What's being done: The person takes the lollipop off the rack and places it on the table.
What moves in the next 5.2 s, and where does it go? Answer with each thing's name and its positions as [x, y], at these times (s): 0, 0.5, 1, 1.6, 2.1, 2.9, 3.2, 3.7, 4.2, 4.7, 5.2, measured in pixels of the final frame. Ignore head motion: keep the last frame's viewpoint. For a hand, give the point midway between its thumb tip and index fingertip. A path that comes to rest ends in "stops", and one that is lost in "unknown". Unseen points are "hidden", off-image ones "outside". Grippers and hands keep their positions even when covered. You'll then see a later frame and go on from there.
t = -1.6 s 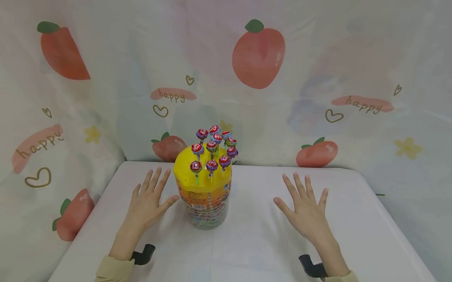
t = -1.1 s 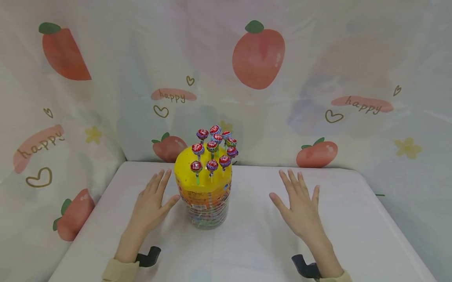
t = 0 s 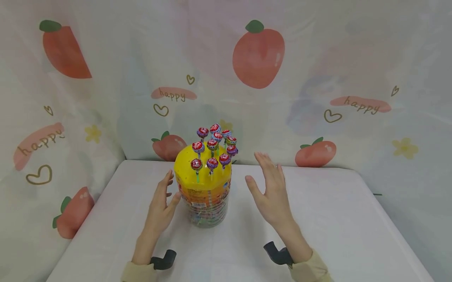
purple-wrapped lollipop: [232, 151] [232, 151] [232, 151] [232, 151] [232, 151] [244, 149] [247, 156] [248, 169] [247, 176] [247, 182] [247, 188]
right hand: [258, 166] [247, 158] [240, 154] [240, 152] [240, 151] [252, 149] [254, 155] [257, 167] [255, 174] [255, 182] [256, 188]

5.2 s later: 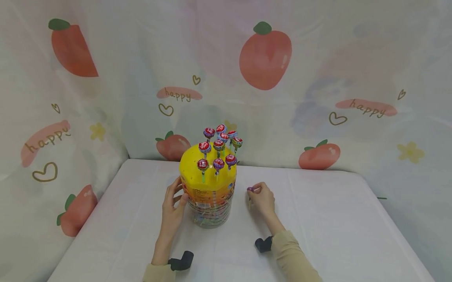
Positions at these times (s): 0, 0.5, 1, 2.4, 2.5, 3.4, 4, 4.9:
right hand: [259, 190] [259, 191] [260, 191] [258, 166] [257, 165] [242, 163] [238, 163] [242, 159]

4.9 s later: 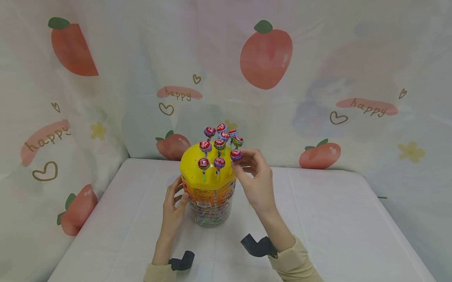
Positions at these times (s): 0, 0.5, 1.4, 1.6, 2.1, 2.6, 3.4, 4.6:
purple-wrapped lollipop: [236, 157] [245, 158] [255, 173] [256, 177] [258, 184] [257, 190] [257, 192] [258, 194]
right hand: [242, 158] [252, 161] [262, 175] [264, 179] [266, 186] [266, 192] [267, 195] [269, 190]

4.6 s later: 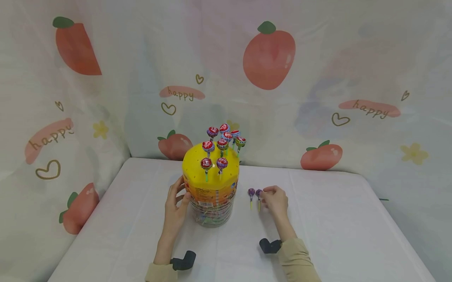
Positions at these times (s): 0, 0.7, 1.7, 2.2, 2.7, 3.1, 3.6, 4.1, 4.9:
purple-wrapped lollipop: [222, 164] [222, 164] [222, 164] [222, 164] [222, 164] [221, 164] [227, 159] [237, 162] [255, 173]
right hand: [270, 191] [264, 173] [244, 165] [232, 166] [230, 166] [229, 165] [233, 161] [244, 164] [261, 174]

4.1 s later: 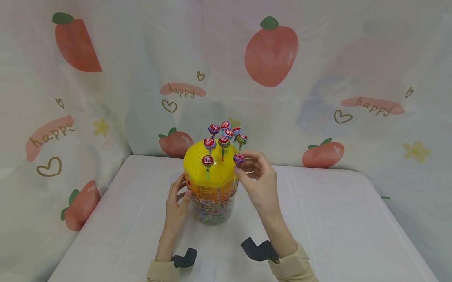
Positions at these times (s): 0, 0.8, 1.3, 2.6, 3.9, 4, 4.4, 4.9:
purple-wrapped lollipop: [239, 160] [257, 171] [263, 176] [266, 190] [267, 193] stops
right hand: [245, 162] [263, 172] [270, 178] [276, 192] [278, 195] [278, 195] [279, 194] [278, 184]

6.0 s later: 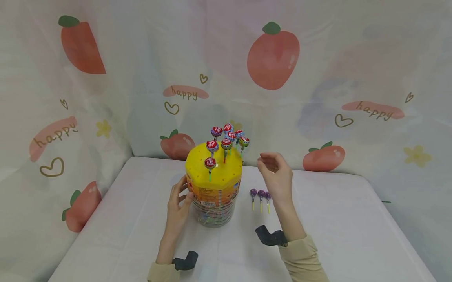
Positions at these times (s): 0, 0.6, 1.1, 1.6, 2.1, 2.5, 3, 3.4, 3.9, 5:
green-wrapped lollipop: [244, 143] [244, 143] [244, 143] [244, 143] [244, 143] [249, 138] [254, 144] [259, 152] [267, 164] [280, 187]
right hand: [268, 158] [255, 151] [250, 150] [250, 150] [249, 149] [253, 146] [259, 152] [264, 159] [272, 171] [286, 194]

